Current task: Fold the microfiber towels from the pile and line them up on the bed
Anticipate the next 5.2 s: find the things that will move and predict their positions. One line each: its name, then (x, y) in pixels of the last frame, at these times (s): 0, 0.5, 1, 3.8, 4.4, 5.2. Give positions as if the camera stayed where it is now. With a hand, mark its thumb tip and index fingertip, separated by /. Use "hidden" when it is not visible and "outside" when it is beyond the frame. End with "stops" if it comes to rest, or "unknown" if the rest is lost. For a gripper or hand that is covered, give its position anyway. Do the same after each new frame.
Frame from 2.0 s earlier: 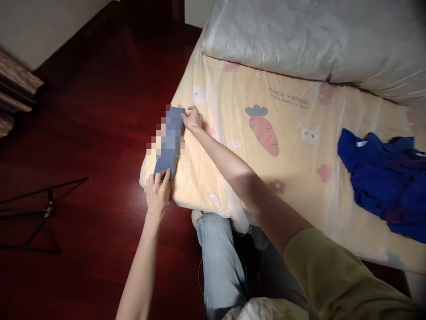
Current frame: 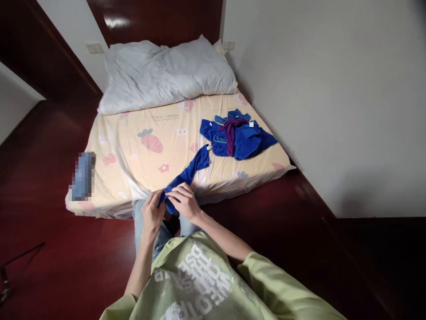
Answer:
royal blue microfiber towel: (187, 176) (174, 190) (160, 202) (109, 212) (129, 182) (137, 200)
left hand: (162, 198)/(166, 190) (136, 212)/(139, 206) (119, 235)/(117, 222) outside outside (8, 219)/(9, 213)
right hand: (168, 196)/(162, 196) (162, 218)/(164, 206) (143, 232)/(142, 229) (207, 178)/(215, 177) (229, 148)/(229, 147) (231, 153)/(232, 151)

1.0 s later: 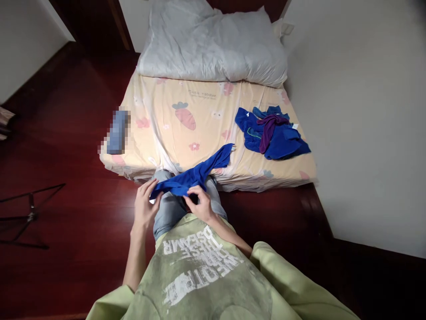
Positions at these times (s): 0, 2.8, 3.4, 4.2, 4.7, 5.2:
royal blue microfiber towel: (194, 175) (165, 168) (187, 144) (193, 166) (198, 110) (185, 140)
left hand: (163, 194)/(161, 182) (29, 129)/(13, 118) (69, 129)/(61, 125) (76, 150)/(71, 145) (85, 80)/(79, 85) (128, 153)/(130, 154)
right hand: (184, 197)/(184, 194) (256, 165)/(259, 165) (290, 140)/(288, 139) (290, 145)/(293, 144) (282, 102)/(284, 97) (237, 155)/(236, 158)

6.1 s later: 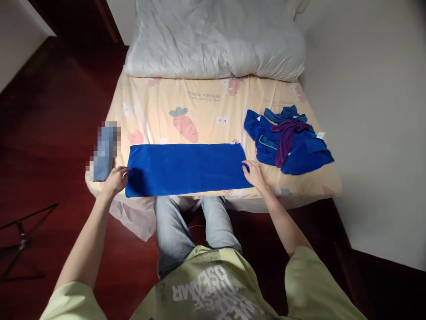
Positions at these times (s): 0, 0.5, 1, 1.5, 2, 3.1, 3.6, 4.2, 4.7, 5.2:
left hand: (127, 175)/(132, 171) (135, 147)/(135, 141) (133, 136)/(130, 136) (184, 154)/(181, 143) (162, 144)/(156, 137) (178, 179)/(172, 169) (157, 184)/(137, 180) unknown
right hand: (244, 166)/(241, 162) (238, 143)/(238, 140) (244, 134)/(244, 137) (194, 151)/(195, 142) (227, 143)/(232, 137) (199, 175)/(202, 164) (236, 177)/(247, 170) (236, 178)/(249, 172) (219, 197)/(215, 188) (205, 179)/(201, 178)

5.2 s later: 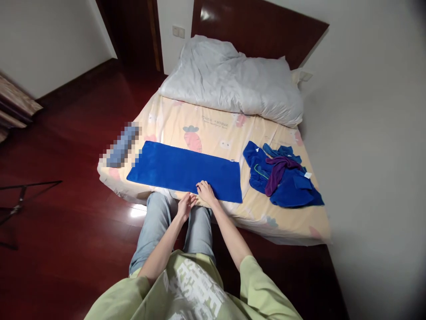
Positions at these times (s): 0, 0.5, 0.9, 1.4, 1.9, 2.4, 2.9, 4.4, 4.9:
royal blue microfiber towel: (186, 171) (186, 172) (190, 175) (189, 172) (190, 164) (200, 151) (209, 156) (207, 146) (201, 168)
left hand: (191, 193)/(190, 193) (190, 185)/(187, 193) (190, 190)/(189, 195) (188, 188)/(185, 195) (175, 180)/(174, 179) (164, 130)/(163, 124) (179, 114)/(176, 104) (177, 112)/(173, 103) (172, 178)/(173, 176)
right hand: (198, 187)/(195, 186) (197, 157)/(196, 153) (195, 154)/(194, 155) (195, 152)/(193, 151) (208, 139)/(208, 139) (246, 141)/(246, 135) (276, 152)/(277, 144) (259, 142)/(263, 138) (220, 189)/(224, 191)

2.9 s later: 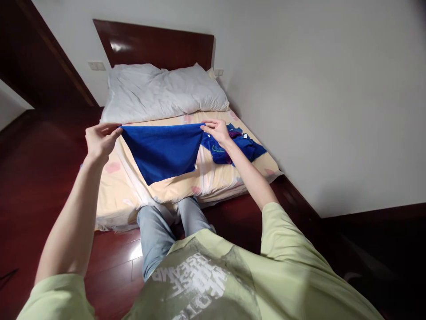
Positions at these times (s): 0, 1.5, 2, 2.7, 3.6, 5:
royal blue microfiber towel: (164, 150) (161, 146) (170, 168) (173, 175) (174, 178) (175, 182)
left hand: (125, 129)/(120, 124) (124, 129)/(119, 125) (149, 187)/(150, 186) (152, 198)/(151, 199) (152, 177)/(152, 181) (151, 159)/(152, 159)
right hand: (199, 127)/(201, 123) (191, 126)/(195, 123) (191, 175)/(195, 176) unknown

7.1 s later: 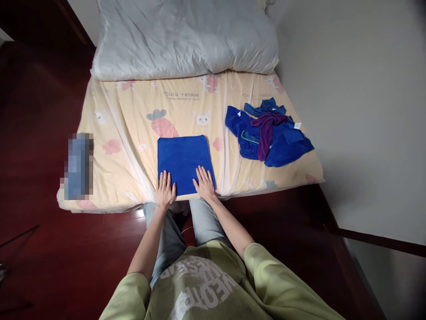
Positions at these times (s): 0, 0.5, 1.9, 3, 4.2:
left hand: (175, 184)/(170, 172) (172, 197)/(171, 183) (158, 205)/(166, 193) (160, 187)/(160, 187) (159, 187)/(158, 186)
right hand: (194, 179)/(196, 168) (204, 188)/(203, 176) (217, 192)/(209, 188) (214, 181)/(214, 180) (213, 178)/(213, 177)

